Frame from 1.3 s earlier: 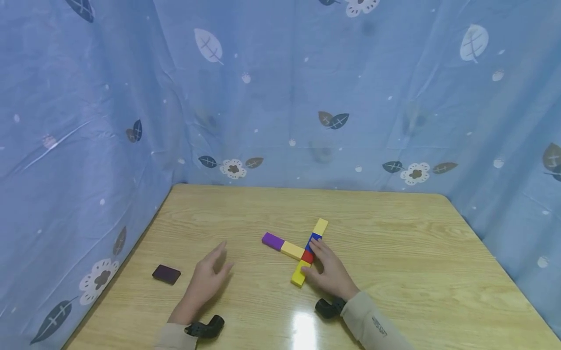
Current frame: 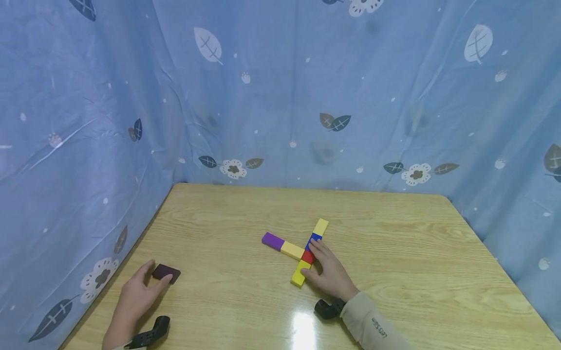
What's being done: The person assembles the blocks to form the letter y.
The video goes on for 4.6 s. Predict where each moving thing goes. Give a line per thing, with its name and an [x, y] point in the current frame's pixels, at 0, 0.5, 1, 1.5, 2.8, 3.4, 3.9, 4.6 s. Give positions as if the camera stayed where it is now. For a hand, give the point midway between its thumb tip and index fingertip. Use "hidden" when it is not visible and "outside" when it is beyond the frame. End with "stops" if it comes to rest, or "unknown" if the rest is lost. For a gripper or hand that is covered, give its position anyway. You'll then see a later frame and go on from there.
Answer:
dark brown rectangular block: [167, 273] [167, 274] [171, 271] [177, 267] [221, 274] [268, 288] [285, 296] [288, 296]
left hand: [160, 269] [166, 273] [171, 271] [177, 267] [222, 274] [270, 289] [289, 295] [288, 294]

